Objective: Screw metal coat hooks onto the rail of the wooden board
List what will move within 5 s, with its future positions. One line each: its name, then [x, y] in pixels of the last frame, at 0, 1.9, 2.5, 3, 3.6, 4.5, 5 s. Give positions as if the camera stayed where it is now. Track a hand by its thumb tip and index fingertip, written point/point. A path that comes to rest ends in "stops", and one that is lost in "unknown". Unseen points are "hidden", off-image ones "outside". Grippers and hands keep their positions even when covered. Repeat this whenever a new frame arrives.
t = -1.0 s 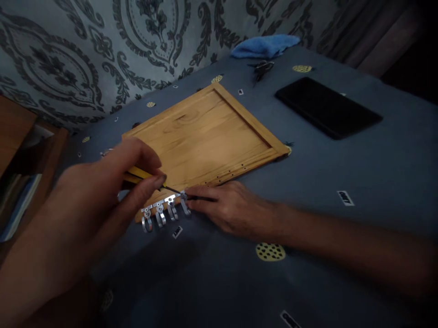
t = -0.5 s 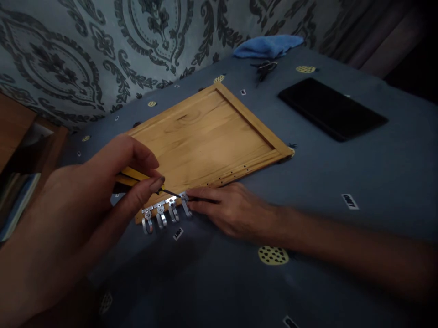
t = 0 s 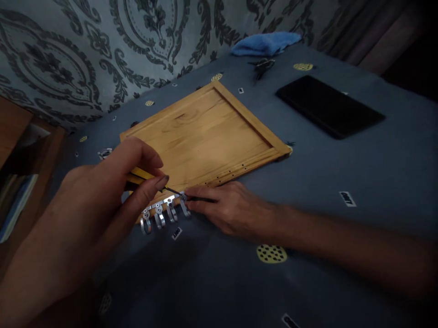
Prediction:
yellow-handled screwdriver: [146, 178] [103, 183] [127, 178] [131, 177] [134, 176] [132, 185] [131, 172]
left hand: [159, 176]/[157, 168] [121, 185]/[124, 162] [133, 183]/[144, 171] [140, 183]/[146, 168] [147, 184]/[152, 170] [143, 190]/[147, 185] [149, 172]/[159, 170]
right hand: [203, 208]/[184, 205] [206, 197]/[187, 200] [171, 184]/[157, 176] [174, 188]/[165, 194] [174, 188]/[166, 194] [175, 188]/[160, 186] [175, 189]/[162, 188]

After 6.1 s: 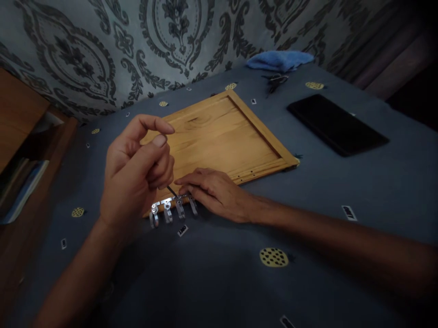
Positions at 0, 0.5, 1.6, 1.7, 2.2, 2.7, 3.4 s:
left hand: [171, 134]/[170, 133] [177, 150]/[190, 150] [178, 147]/[187, 148] [178, 148]/[190, 149] [179, 152]/[191, 151] [175, 153]/[187, 153] [169, 135]/[174, 137]
right hand: [188, 187]/[173, 186] [187, 188]/[178, 194] [186, 188]/[178, 193] [187, 188]/[175, 191] [186, 188]/[175, 192] [186, 188]/[176, 191] [187, 187]/[173, 186]

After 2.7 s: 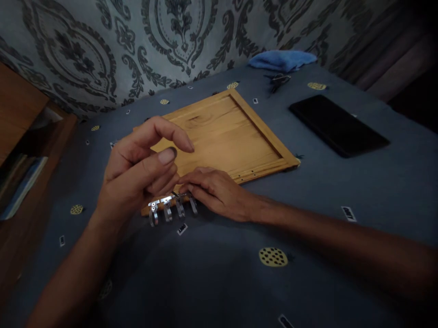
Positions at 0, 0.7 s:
left hand: [177, 149]/[189, 150] [171, 132]/[176, 134]

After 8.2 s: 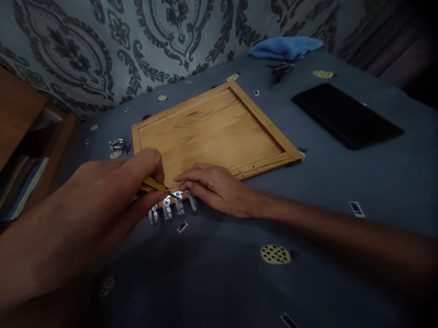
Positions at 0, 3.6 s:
yellow-handled screwdriver: [155, 185] [123, 162]
left hand: [155, 191]/[150, 185] [130, 169]/[129, 168]
right hand: [186, 183]/[173, 184] outside/[220, 318]

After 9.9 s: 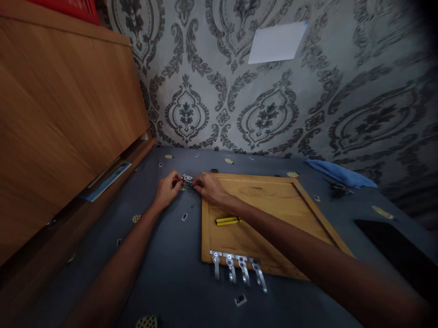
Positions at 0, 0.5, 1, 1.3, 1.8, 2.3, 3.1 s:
silver metal coat hook: [188, 183] [187, 184] [187, 185] [187, 186] [186, 188] [185, 187] [181, 189]
right hand: [190, 190]/[191, 184] [188, 188]/[189, 182] [187, 189]/[188, 183] [186, 188]/[187, 182] [187, 188]/[187, 182] [188, 188]/[188, 182] [182, 194]/[184, 191]

